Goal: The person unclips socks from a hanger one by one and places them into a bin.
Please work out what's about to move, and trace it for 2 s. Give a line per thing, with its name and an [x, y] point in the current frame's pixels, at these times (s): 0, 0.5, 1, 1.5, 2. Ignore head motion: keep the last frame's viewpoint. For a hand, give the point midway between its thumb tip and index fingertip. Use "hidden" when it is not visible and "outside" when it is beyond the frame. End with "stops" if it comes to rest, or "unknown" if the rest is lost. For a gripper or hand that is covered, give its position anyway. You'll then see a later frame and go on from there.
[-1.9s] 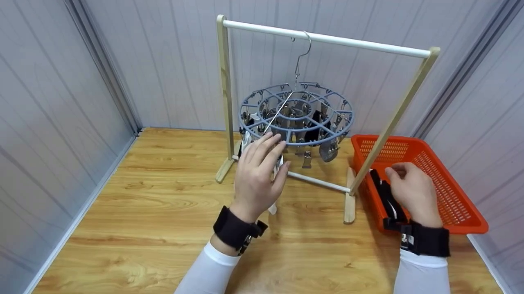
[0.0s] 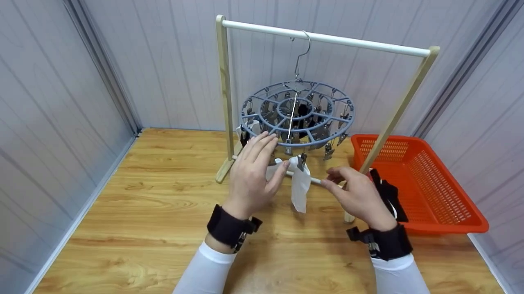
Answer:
white sock: [300, 186] [305, 185] [307, 186] [303, 192] [302, 200]

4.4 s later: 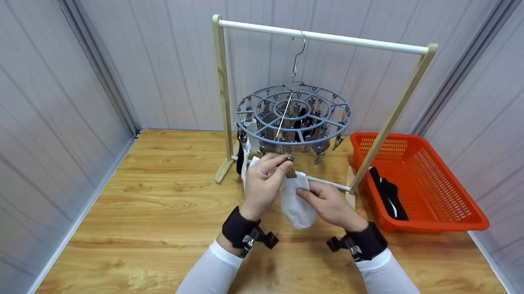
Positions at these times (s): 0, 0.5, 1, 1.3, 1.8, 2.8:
white sock: [297, 201] [302, 201] [310, 195] [313, 192] [318, 189] [343, 184]
left hand: [290, 158] [288, 158] [287, 157] [286, 155] [286, 153] [274, 143]
right hand: [292, 191] [297, 191] [306, 187] [310, 184] [315, 182] [339, 173]

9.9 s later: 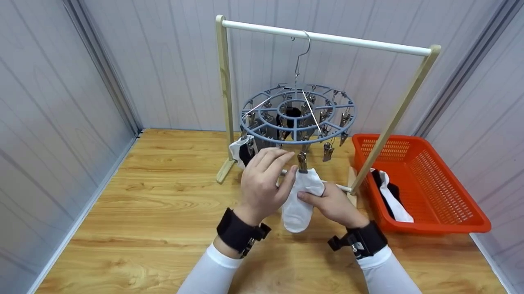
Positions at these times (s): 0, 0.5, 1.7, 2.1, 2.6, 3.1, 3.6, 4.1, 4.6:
white sock: [299, 201] [297, 203] [294, 203] [294, 203] [294, 202] [296, 202] [297, 201] [310, 199] [335, 192]
right hand: [294, 190] [292, 190] [288, 193] [289, 195] [290, 195] [291, 195] [293, 195] [305, 193] [329, 182]

